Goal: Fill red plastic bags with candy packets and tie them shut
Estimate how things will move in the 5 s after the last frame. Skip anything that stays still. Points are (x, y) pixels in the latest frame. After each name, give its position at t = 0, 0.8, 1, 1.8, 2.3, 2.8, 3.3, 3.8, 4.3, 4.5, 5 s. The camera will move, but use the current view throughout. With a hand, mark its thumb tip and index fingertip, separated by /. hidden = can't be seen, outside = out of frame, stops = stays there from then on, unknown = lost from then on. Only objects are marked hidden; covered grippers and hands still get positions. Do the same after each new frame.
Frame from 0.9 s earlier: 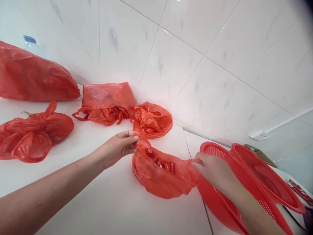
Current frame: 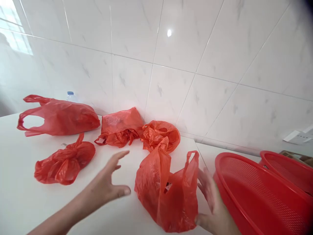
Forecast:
red plastic bag: (167, 193) (168, 179) (165, 181) (170, 194) (165, 195) (163, 199) (166, 201) (167, 201) (172, 201) (176, 195) (177, 196)
left hand: (131, 187)/(129, 151) (152, 159)/(155, 161) (154, 164)/(156, 160) (169, 190)/(163, 162) (159, 165)/(164, 163) (160, 170)/(165, 166) (165, 183)/(173, 178) (160, 182)/(171, 177) (165, 191)/(174, 184) (165, 200)/(172, 207) (170, 218)/(173, 200)
right hand: (192, 210)/(206, 169) (190, 157)/(182, 163) (187, 159)/(177, 166) (168, 168)/(164, 172) (179, 165)/(162, 166) (166, 177)/(163, 167) (170, 177)/(164, 172) (170, 178)/(165, 171) (178, 168)/(177, 166) (183, 166)/(182, 163) (183, 163)/(182, 163)

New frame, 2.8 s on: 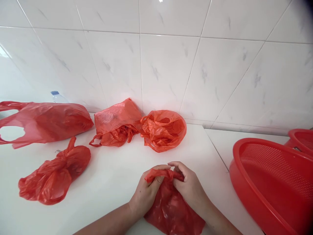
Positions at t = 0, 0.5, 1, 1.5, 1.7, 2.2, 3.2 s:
red plastic bag: (171, 206) (176, 208) (177, 208) (183, 207) (187, 199) (189, 198) (82, 172)
left hand: (164, 173)/(171, 167) (172, 187)/(181, 180) (166, 185)/(179, 179) (173, 199)/(183, 190) (174, 213)/(183, 221) (182, 226)/(184, 204) (164, 144)/(171, 141)
right hand: (173, 178)/(168, 166) (178, 178)/(169, 172) (177, 180)/(171, 171) (186, 165)/(185, 162) (193, 160)/(191, 157) (192, 157)/(190, 157) (190, 160)/(187, 162)

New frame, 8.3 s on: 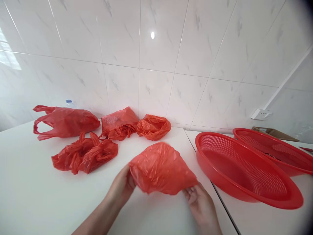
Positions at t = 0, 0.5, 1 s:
red plastic bag: (161, 170) (154, 170) (161, 183)
left hand: (135, 163)/(138, 165) (157, 199)/(163, 180) (147, 153)/(147, 156)
right hand: (189, 179)/(188, 180) (184, 169)/(184, 172) (185, 169)/(189, 163)

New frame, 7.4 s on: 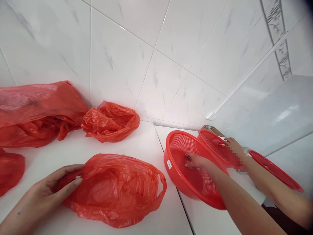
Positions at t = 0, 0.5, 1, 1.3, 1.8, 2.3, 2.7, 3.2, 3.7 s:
red plastic bag: (116, 189) (117, 189) (120, 191) (117, 199) (121, 192) (121, 195) (120, 197) (123, 196) (123, 197)
handful of red and white candy packets: hidden (187, 159) (153, 166) (119, 190) stops
orange-red candy packet: hidden hidden hidden (190, 178) (189, 159) (188, 149) (129, 206) stops
left hand: (85, 175)/(84, 168) (84, 177)/(82, 166) (82, 179)/(87, 168) (82, 180)/(86, 168) (84, 179)/(86, 166) (82, 180)/(86, 168) stops

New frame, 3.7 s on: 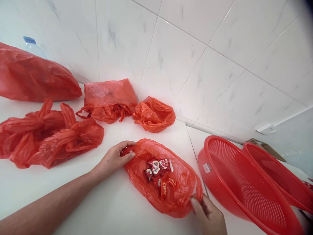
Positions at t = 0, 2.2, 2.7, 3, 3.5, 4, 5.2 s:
red plastic bag: (162, 178) (166, 155) (162, 162) (155, 163) (153, 166) (153, 173) (153, 179)
left hand: (136, 153)/(136, 145) (162, 147)/(163, 143) (148, 146)/(150, 144) (146, 149)/(151, 144) (151, 151)/(154, 151) (161, 161)/(160, 157) (155, 153)/(148, 157)
right hand: (192, 195)/(190, 201) (182, 149)/(177, 141) (181, 146)/(175, 147) unknown

